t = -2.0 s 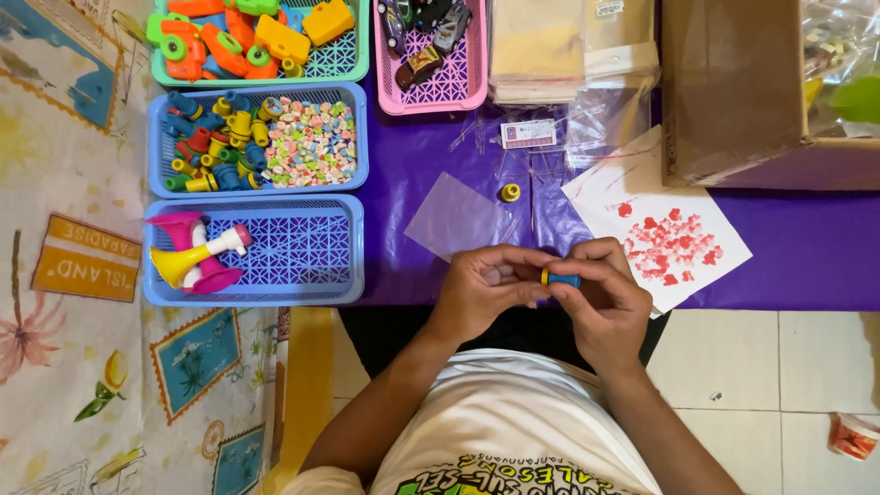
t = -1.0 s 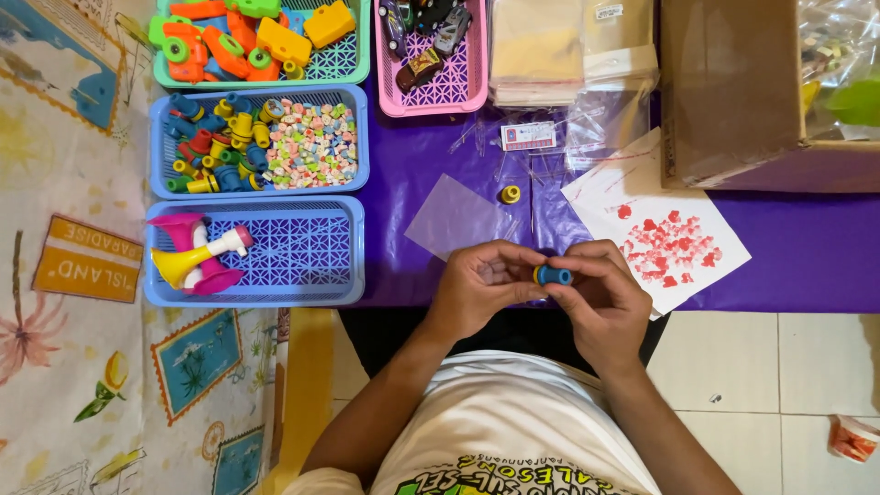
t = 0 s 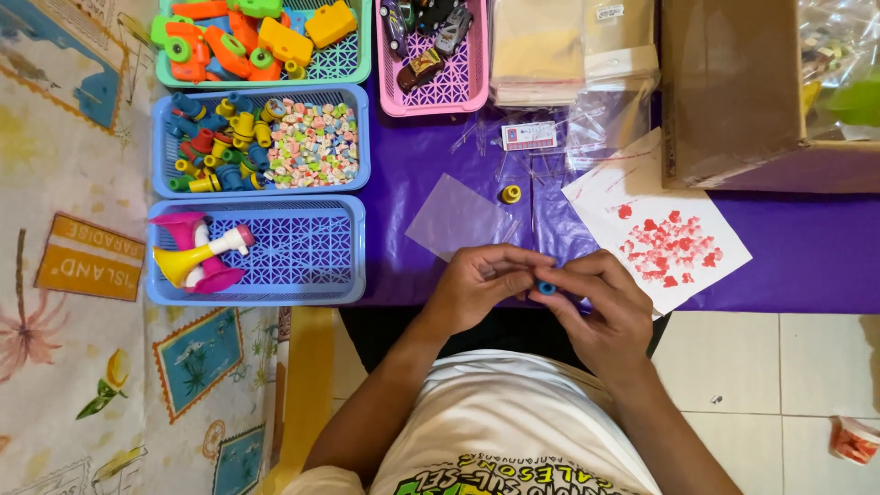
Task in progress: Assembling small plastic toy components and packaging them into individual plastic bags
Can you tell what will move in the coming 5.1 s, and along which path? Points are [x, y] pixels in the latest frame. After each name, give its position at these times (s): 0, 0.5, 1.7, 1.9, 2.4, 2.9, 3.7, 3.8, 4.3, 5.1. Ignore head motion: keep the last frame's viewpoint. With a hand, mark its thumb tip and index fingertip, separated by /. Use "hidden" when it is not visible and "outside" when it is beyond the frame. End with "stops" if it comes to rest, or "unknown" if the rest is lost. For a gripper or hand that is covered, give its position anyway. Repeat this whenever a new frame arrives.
blue toy stamp with yellow rim: [545, 286] [534, 281] [549, 274] [544, 272] [541, 270] [550, 232] [563, 235] [565, 235] [558, 249] [561, 259]
yellow toy stamp: [510, 194] [510, 194] [510, 194] [510, 194] [510, 194] [510, 194] [526, 216] [529, 224] [528, 237] [532, 243]
left hand: [534, 278]/[547, 257] [534, 291]/[534, 265] [541, 288]/[551, 278] [535, 285]/[531, 244] [536, 284]/[530, 235] [516, 206]/[515, 171] [520, 215]/[525, 198] [529, 228]/[531, 207] [533, 247]/[531, 221] [539, 257]/[536, 230]
right hand: [537, 289]/[543, 270] [550, 292]/[544, 277] [543, 291]/[552, 254] [539, 291]/[550, 252] [546, 280]/[559, 258] [550, 245]/[555, 231] [555, 248]/[570, 224] [551, 245]/[568, 223] [537, 255]/[554, 234] [534, 256]/[557, 240]

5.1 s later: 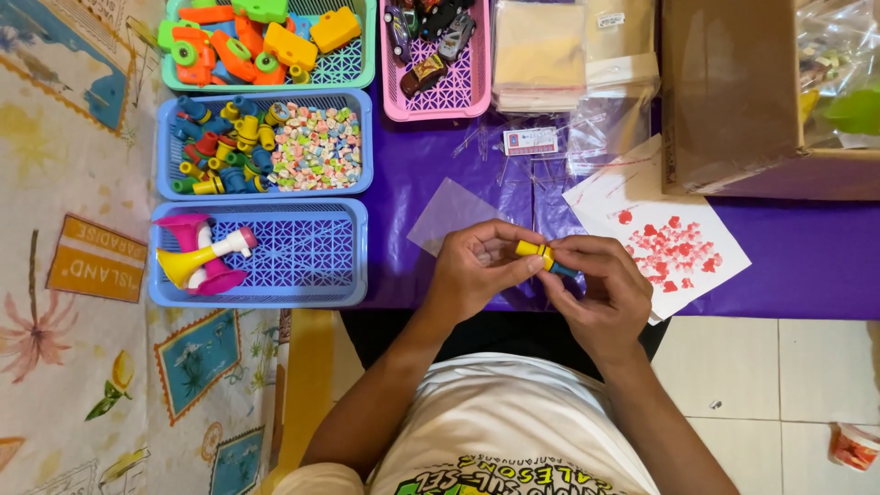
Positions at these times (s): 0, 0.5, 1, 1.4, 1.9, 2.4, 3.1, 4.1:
blue toy stamp with yellow rim: [561, 267] [560, 270] [561, 273] [555, 276] [544, 315] [538, 338] [530, 280] [569, 258]
yellow toy stamp: [532, 252] [531, 254] [530, 257] [526, 258] [524, 287] [535, 306] [517, 258] [542, 240]
left hand: [539, 265]/[536, 238] [541, 271]/[538, 240] [541, 274]/[538, 243] [540, 275]/[537, 228] [526, 310]/[540, 220] [530, 332]/[551, 219] [521, 287]/[492, 175] [518, 262]/[508, 224]
right hand: [534, 263]/[557, 249] [534, 263]/[552, 250] [534, 267]/[554, 254] [530, 273]/[550, 259] [547, 339]/[539, 263] [524, 361]/[516, 287] [539, 274]/[530, 242] [545, 264]/[563, 230]

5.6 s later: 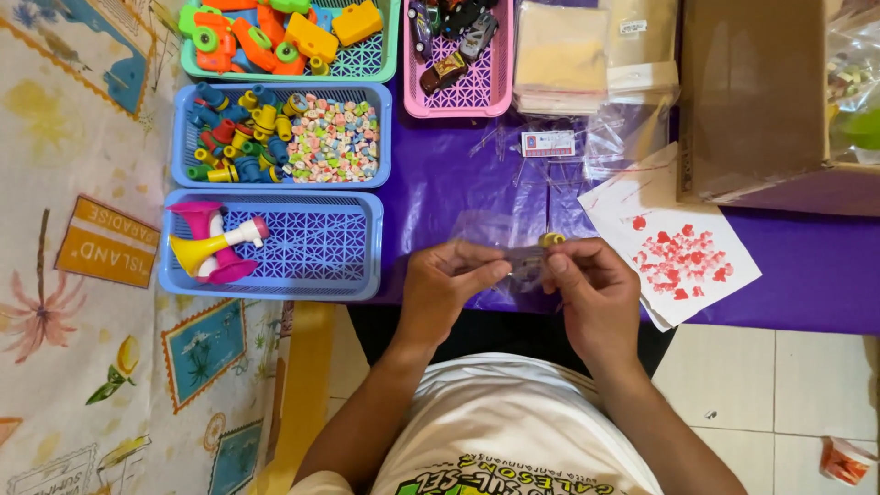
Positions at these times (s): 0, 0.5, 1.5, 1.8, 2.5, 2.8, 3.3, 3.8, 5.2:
small clear plastic bag: [502, 247] [506, 252] [486, 237] [495, 250] [494, 243] [455, 250] [457, 234] [471, 234] [471, 243]
left hand: [507, 273]/[497, 255] [508, 265]/[501, 249] [490, 249]/[493, 258] [492, 247]/[493, 243] [453, 258]/[474, 189] [476, 266]/[404, 186] [476, 238]/[483, 182] [468, 217]/[478, 167] [433, 202]/[483, 187]
right hand: [552, 257]/[552, 252] [543, 267]/[549, 258] [512, 292]/[514, 273] [523, 289]/[523, 285] [517, 282]/[515, 273] [495, 303]/[484, 289] [493, 293]/[482, 259] [487, 296]/[476, 253] [553, 269]/[574, 228]

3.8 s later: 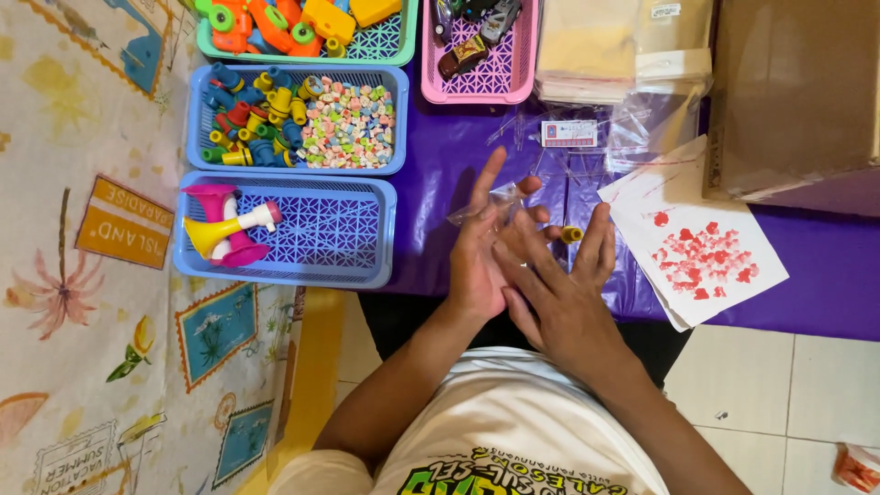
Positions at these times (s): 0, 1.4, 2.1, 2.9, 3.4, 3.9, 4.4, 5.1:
blue toy stamp with yellow rim: hidden [597, 253] [563, 277] [550, 252] [546, 248] [547, 254] [541, 265] [536, 261]
small clear plastic bag: [492, 223] [490, 232] [504, 249] [521, 259] [526, 257] [533, 261] [534, 263] [539, 266]
left hand: [488, 206]/[499, 154] [450, 189]/[502, 175] [457, 194]/[507, 169] [486, 207]/[547, 180] [496, 224]/[547, 168] [512, 224]/[559, 183] [515, 222]/[567, 187] [514, 220]/[572, 182]
right hand: [502, 287]/[494, 243] [571, 262]/[595, 221] [571, 301]/[583, 275] [549, 255]/[578, 231] [552, 261]/[577, 244] [538, 263]/[558, 244] [546, 272]/[546, 254] [544, 276]/[552, 245]

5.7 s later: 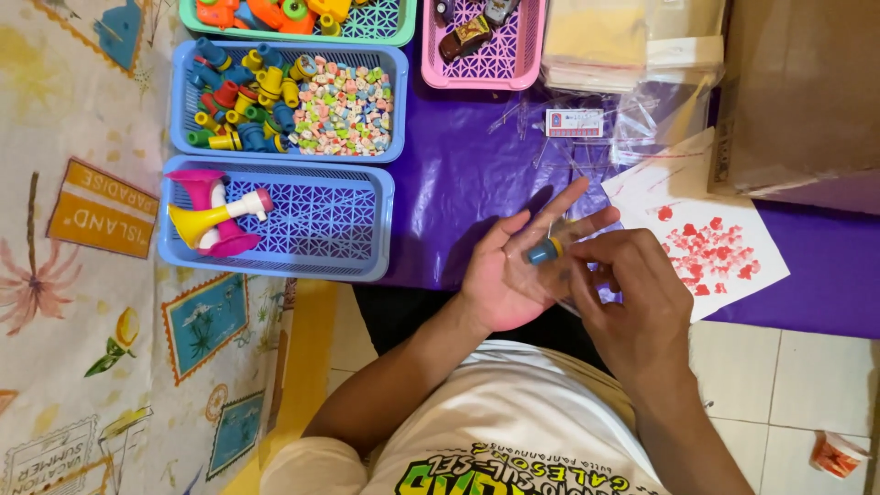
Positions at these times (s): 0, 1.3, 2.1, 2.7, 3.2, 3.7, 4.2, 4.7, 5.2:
blue toy stamp with yellow rim: [543, 250] [488, 224] [514, 229] [521, 228] [520, 220] [517, 220] [502, 219] [505, 224] [509, 238]
yellow toy stamp: hidden [549, 263] [538, 244] [521, 250] [525, 240] [539, 229] [531, 233] [529, 240] [536, 225]
small clear plastic bag: [547, 258] [491, 234] [518, 240] [529, 249] [530, 247] [559, 251] [549, 241] [556, 247] [560, 245]
left hand: [522, 214]/[581, 181] [448, 188]/[487, 135] [482, 202]/[526, 147] [496, 203]/[547, 155] [504, 200]/[548, 156] [531, 247]/[544, 206] [532, 224]/[534, 209] [526, 226]/[528, 202] [536, 248]/[539, 196]
right hand: [577, 252]/[574, 254] [542, 274]/[557, 250] [542, 251]/[543, 249] [526, 255]/[572, 226] [564, 245]/[561, 236] [609, 253]/[627, 222] [588, 250]/[588, 240] [597, 248]/[597, 244] [609, 241]/[607, 239]

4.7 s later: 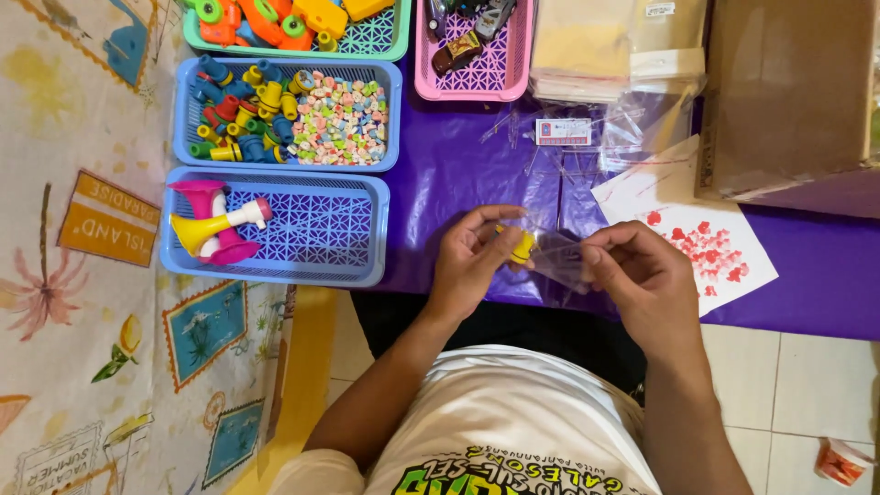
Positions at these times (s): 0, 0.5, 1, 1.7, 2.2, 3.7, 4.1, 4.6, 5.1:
blue toy stamp with yellow rim: [498, 232] [502, 245] [495, 246] [511, 268] [524, 284] [534, 263] [546, 273] [550, 273] [544, 286]
yellow toy stamp: [521, 246] [527, 232] [516, 224] [522, 233] [517, 256] [507, 253] [515, 265] [521, 266] [522, 280]
small clear plastic bag: [547, 253] [552, 251] [543, 257] [561, 263] [571, 261] [529, 232] [528, 242] [534, 236] [529, 269]
left hand: [518, 233]/[520, 210] [529, 255]/[530, 205] [524, 245]/[523, 202] [520, 261]/[536, 205] [516, 268]/[531, 237] [498, 232]/[497, 220] [489, 228]/[495, 228] [502, 229]/[500, 197] [536, 256]/[538, 240]
right hand: [588, 254]/[587, 250] [598, 247]/[596, 245] [579, 269]/[578, 265] [606, 267]/[609, 256] [613, 234]/[609, 225] [546, 257]/[554, 257] [560, 267]/[564, 266] [563, 265]/[566, 268] [549, 286]/[556, 285]

